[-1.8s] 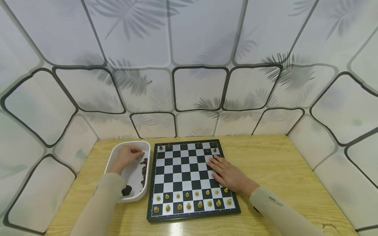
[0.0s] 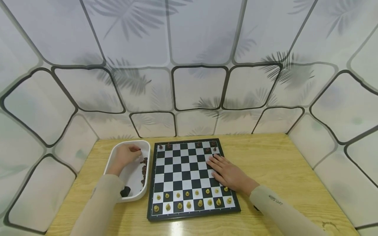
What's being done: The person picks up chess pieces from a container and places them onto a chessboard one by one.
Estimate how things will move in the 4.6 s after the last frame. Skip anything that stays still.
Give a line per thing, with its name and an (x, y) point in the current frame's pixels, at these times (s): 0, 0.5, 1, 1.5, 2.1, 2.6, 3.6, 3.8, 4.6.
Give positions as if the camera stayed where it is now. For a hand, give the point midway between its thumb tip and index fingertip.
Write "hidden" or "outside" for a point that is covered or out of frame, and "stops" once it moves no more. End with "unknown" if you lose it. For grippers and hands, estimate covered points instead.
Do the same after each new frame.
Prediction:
dark brown chess pawn: (140, 150) (143, 141) (158, 138) (173, 138) (189, 145) (196, 148) (199, 150) stops
left hand: (141, 151) (144, 142) (159, 138) (174, 140) (191, 146) (198, 149) (200, 150) (200, 150) (194, 145)

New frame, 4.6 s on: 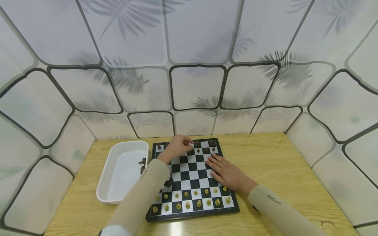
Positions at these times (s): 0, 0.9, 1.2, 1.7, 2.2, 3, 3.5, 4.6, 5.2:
dark brown chess bishop: (144, 159) (144, 159) (144, 159) (144, 159) (144, 159) (144, 160) (144, 158) (139, 145) (153, 138)
left hand: (193, 145) (156, 138) (147, 142) (143, 154) (143, 159) (144, 158) (146, 158) (141, 145) (154, 138)

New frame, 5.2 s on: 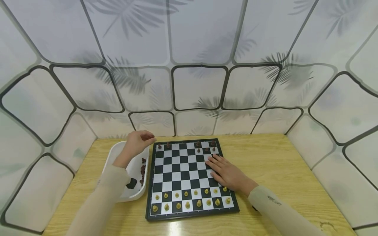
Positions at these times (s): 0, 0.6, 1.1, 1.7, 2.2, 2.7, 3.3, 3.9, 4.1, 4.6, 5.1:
dark brown chess bishop: (154, 138) (170, 138) (177, 141) (176, 143) stops
left hand: (155, 138) (171, 138) (178, 141) (178, 143) (177, 145) (177, 144) (159, 131) (144, 143) (145, 147) (143, 155) (142, 157)

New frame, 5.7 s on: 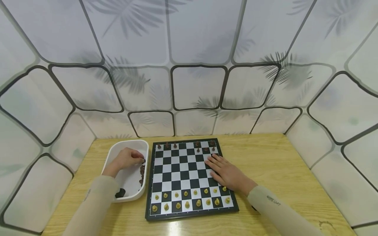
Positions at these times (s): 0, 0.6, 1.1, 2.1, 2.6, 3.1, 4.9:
dark brown chess pawn: (143, 160) (136, 145) (144, 136) (181, 144) (191, 149) stops
left hand: (143, 160) (137, 146) (144, 137) (183, 146) (192, 149) (192, 151) unknown

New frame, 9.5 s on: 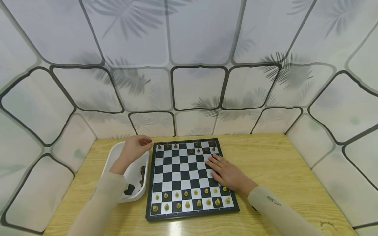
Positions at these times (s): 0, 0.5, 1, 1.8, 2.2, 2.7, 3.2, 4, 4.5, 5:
dark brown chess pawn: (149, 142) (169, 144) (178, 148) (184, 151) stops
left hand: (152, 142) (169, 144) (179, 148) (185, 152) (185, 151) (185, 151) (169, 141) (142, 160) (144, 172) (144, 173)

